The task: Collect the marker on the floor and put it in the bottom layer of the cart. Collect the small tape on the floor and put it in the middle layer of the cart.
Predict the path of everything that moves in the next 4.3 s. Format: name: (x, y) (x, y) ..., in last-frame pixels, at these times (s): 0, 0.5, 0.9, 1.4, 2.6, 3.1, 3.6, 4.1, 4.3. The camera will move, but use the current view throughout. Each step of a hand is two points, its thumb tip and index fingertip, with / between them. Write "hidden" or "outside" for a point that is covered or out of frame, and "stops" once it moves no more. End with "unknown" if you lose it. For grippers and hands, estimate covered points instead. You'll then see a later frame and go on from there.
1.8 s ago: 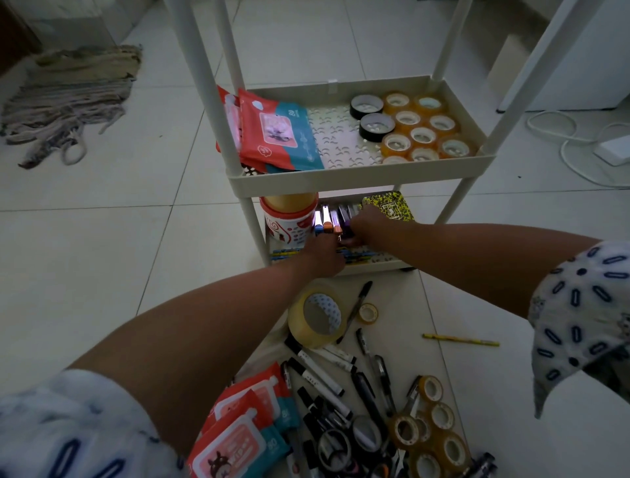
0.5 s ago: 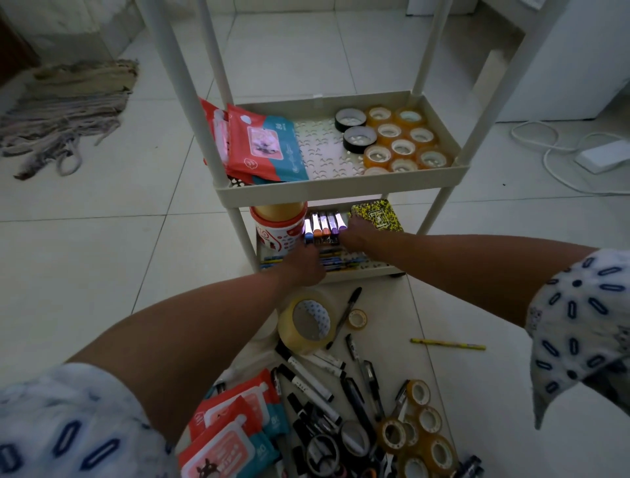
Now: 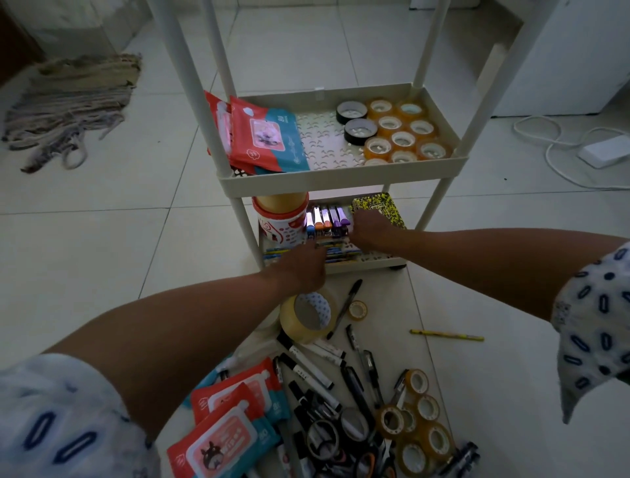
yellow pencil: (447, 335) (447, 335) (447, 335) (447, 335) (360, 274) (299, 256) stops
left hand: (322, 263)/(319, 260) (316, 261)/(309, 250) (320, 270)/(304, 269) (329, 268)/(318, 253) (330, 318)/(325, 310) (287, 332)/(290, 321) (302, 337)/(299, 338) (299, 329)/(287, 325) (290, 340)/(287, 328)
right hand: (352, 233)/(356, 234) (342, 240)/(347, 238) (335, 241)/(342, 235) (341, 244)/(344, 241) (382, 289)/(384, 284) (316, 243)/(317, 244) (376, 306)/(376, 305) (379, 346)/(372, 336) (384, 337)/(374, 324)

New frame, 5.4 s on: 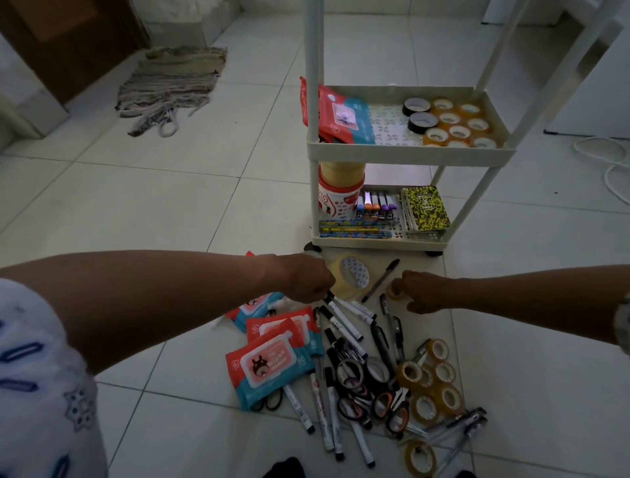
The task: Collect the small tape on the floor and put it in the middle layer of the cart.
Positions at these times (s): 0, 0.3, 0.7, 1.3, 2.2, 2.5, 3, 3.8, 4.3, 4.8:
small yellowish tape roll: (395, 291) (405, 314) (414, 369) (427, 359) (444, 348) (443, 350) (452, 346) (449, 345) (444, 345) (442, 348)
left hand: (326, 290)/(321, 286) (335, 297)/(328, 295) (356, 316)/(348, 312) (350, 315)/(342, 312) (432, 397)/(439, 380) (437, 396)/(445, 371) (418, 362)/(429, 346) (433, 345)/(427, 336) (434, 344)/(424, 334) (431, 348)/(424, 334)
right hand: (410, 307)/(399, 289) (408, 320)/(414, 312) (416, 385)/(396, 358) (415, 387)/(397, 367) (442, 362)/(432, 329) (443, 364)/(432, 321) (451, 359)/(453, 331) (454, 359)/(438, 329) (455, 364)/(430, 327) (438, 359)/(424, 330)

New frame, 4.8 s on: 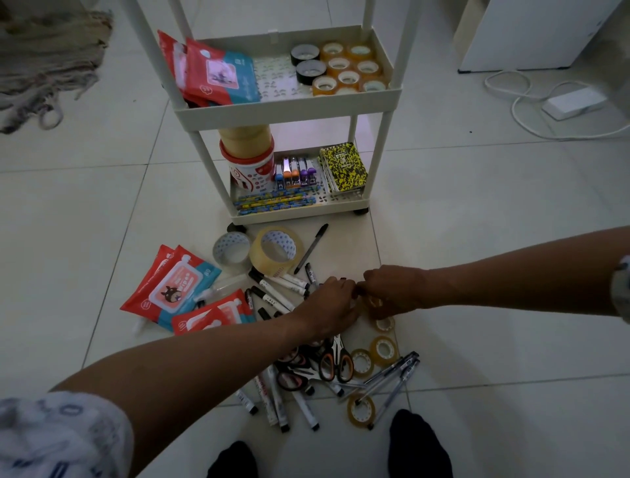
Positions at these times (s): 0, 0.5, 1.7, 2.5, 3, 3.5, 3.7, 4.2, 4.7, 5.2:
small yellowish tape roll: (374, 302) (376, 293) (371, 303) (333, 157) (355, 68) (338, 35) (333, 57) (341, 46) (346, 44) (332, 37)
small amber tape roll: hidden (341, 299) (341, 300) (299, 168) (325, 42) (342, 26) (359, 34) (357, 26) (356, 16) (356, 16)
left hand: (360, 305)/(353, 293) (349, 310)/(342, 283) (348, 312)/(338, 293) (310, 162)/(311, 157) (339, 62)/(323, 19) (350, 29)/(328, 6) (366, 34)/(350, 12) outside/(335, 21) (331, 38)/(339, 37) (310, 86)/(319, 78)
right hand: (370, 313)/(356, 288) (373, 311)/(362, 284) (374, 315)/(362, 291) (321, 165)/(315, 155) (332, 68)/(335, 71) (322, 39)/(326, 48) (332, 35)/(331, 52) (344, 15)/(338, 34) (351, 9)/(338, 36) outside/(332, 36)

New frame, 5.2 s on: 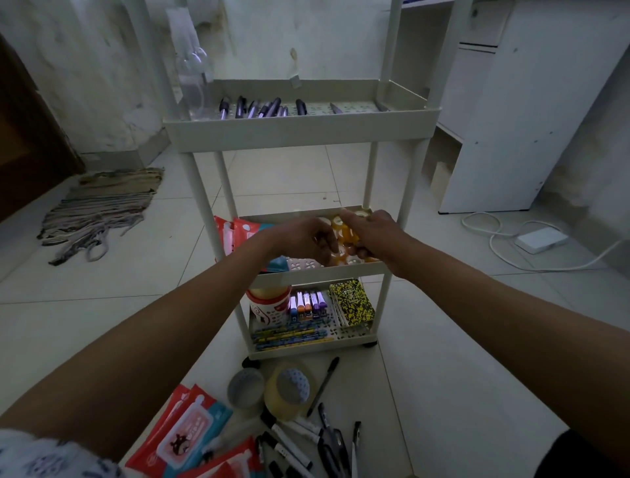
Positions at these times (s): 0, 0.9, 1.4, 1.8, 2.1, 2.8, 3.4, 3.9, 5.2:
small yellowish tape roll: (345, 233) (359, 240) hidden hidden hidden (356, 234) (347, 226) hidden hidden
left hand: (327, 257)/(333, 250) (334, 214)/(339, 224) (322, 222)/(319, 218) (331, 219)/(326, 220) (328, 226)/(327, 217) (346, 218)/(352, 223) (345, 235)/(343, 225) (332, 219)/(328, 228) (335, 245)/(331, 238)
right hand: (342, 209)/(344, 230) (354, 218)/(347, 229) (356, 223)/(354, 234) (354, 225)/(350, 235) (357, 228)/(354, 237) (354, 226)/(345, 217) (347, 214)/(347, 217) (354, 227)/(354, 231) (357, 253)/(352, 236)

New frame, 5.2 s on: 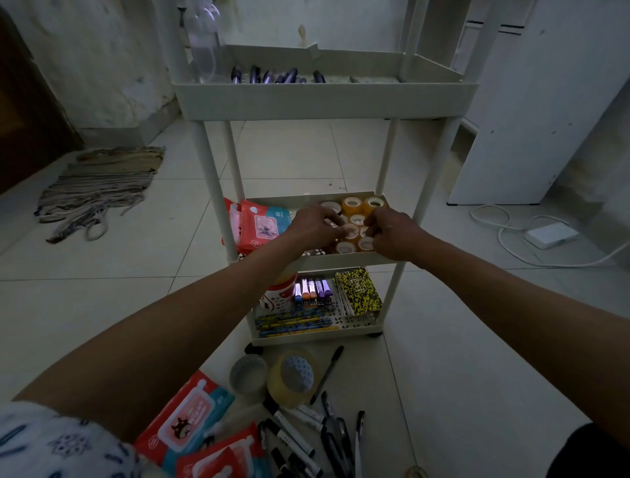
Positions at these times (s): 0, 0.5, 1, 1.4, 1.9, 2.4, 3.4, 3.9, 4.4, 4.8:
left hand: (347, 231)/(343, 224) (341, 231)/(338, 227) (341, 238)/(340, 239) (355, 359)/(353, 357) outside outside outside outside outside outside
right hand: (370, 241)/(365, 223) (372, 244)/(364, 228) (371, 262)/(366, 255) (389, 374)/(383, 362) (444, 475)/(395, 448) outside/(402, 470) outside/(386, 475) outside/(386, 468) outside/(388, 471) outside

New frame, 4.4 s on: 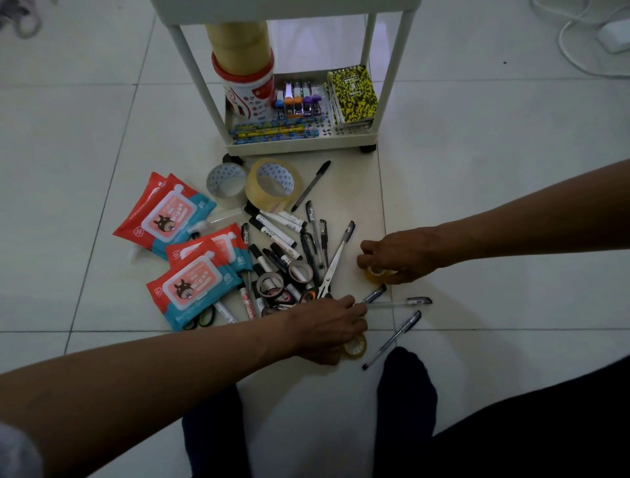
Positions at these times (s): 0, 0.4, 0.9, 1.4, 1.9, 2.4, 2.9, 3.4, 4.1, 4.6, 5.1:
small amber tape rolls: (380, 273) (374, 274) (373, 270) (338, 178) outside outside outside outside hidden hidden hidden
small amber tape roll: (341, 341) (347, 325) (353, 306) (284, 173) (317, 17) outside outside outside outside outside outside
thin amber tape roll: (353, 345) (352, 331) (351, 313) (284, 184) hidden hidden hidden hidden hidden hidden hidden
left hand: (341, 349)/(357, 324) (346, 346)/(358, 334) (348, 317)/(366, 285) (283, 191)/(301, 159) (316, 36)/outside outside outside outside outside outside outside
right hand: (386, 281)/(360, 262) (381, 282)/(356, 268) (379, 278)/(362, 260) (336, 192)/(333, 175) (337, 8)/outside outside outside outside outside outside outside

